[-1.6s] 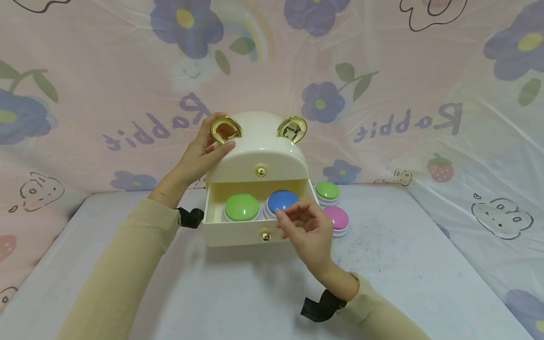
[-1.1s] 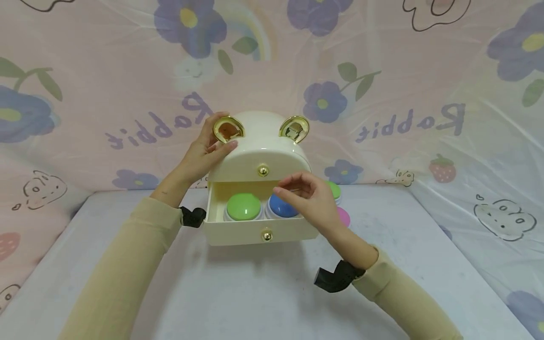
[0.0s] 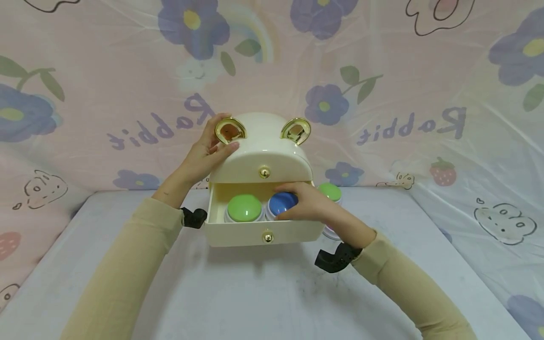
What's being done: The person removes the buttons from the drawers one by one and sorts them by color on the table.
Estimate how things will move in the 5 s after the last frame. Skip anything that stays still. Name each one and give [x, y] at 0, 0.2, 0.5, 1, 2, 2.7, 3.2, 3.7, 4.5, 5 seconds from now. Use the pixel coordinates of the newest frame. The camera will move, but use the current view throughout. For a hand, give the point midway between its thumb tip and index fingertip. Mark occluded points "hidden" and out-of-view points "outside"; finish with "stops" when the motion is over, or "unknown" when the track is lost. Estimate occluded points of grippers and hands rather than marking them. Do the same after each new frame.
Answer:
blue button: [283, 205] [281, 206] [280, 207] [281, 206] [302, 189] [335, 191] [352, 203] [353, 217] [346, 242] [347, 253]
right hand: [277, 204] [278, 207] [278, 208] [277, 206] [299, 182] [330, 182] [347, 193] [350, 211] [344, 237] [342, 248]

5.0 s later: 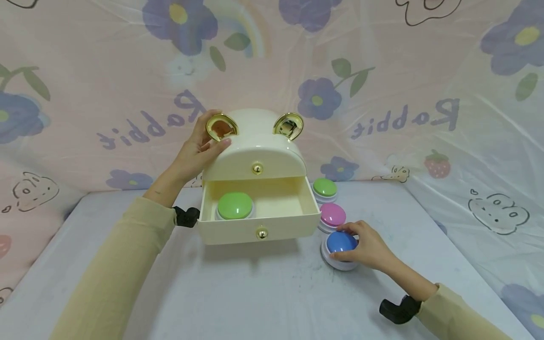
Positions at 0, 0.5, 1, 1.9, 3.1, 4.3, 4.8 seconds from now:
right hand: [338, 243] [338, 246] [336, 241] [331, 191] [268, 187] [235, 209] [240, 207]

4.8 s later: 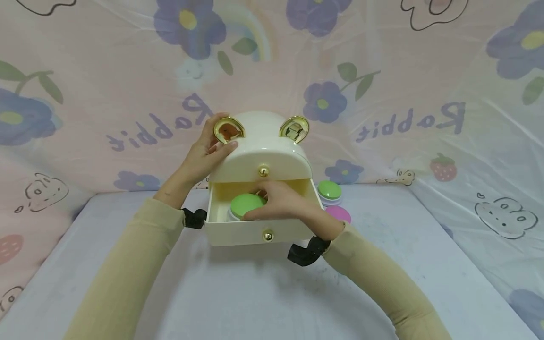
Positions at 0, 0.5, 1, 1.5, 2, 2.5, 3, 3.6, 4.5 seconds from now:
green button: [246, 207] [263, 201] [280, 196] [302, 188] [321, 183] [337, 184] [347, 183] [356, 185] [359, 190]
right hand: [246, 208] [262, 202] [280, 193] [303, 186] [323, 181] [338, 180] [349, 179] [361, 181] [364, 186]

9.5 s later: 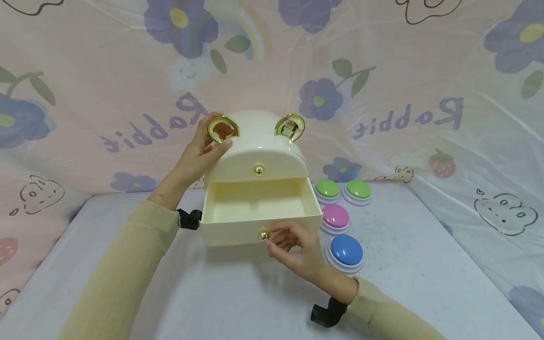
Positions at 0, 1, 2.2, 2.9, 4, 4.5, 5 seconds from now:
cream rectangular drawer with gold knob: [262, 216] [262, 212] [257, 194] stops
right hand: [270, 241] [266, 235] [260, 200] [260, 198] [261, 215] stops

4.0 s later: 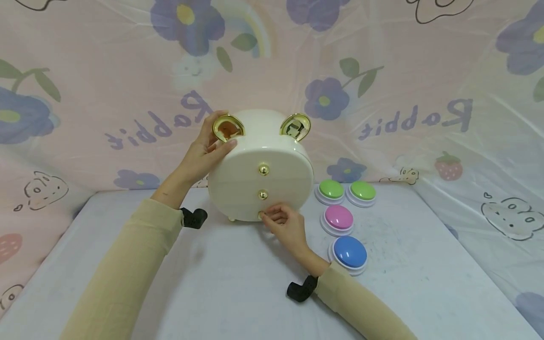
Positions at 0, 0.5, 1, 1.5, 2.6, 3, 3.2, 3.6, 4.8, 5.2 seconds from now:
cream curved drawer with gold knob: [260, 213] [260, 213] [260, 213] [261, 216] [265, 236] stops
right hand: [265, 215] [263, 217] [264, 219] [265, 224] [269, 260] [277, 247] [283, 234] [282, 219] [284, 229] [284, 230]

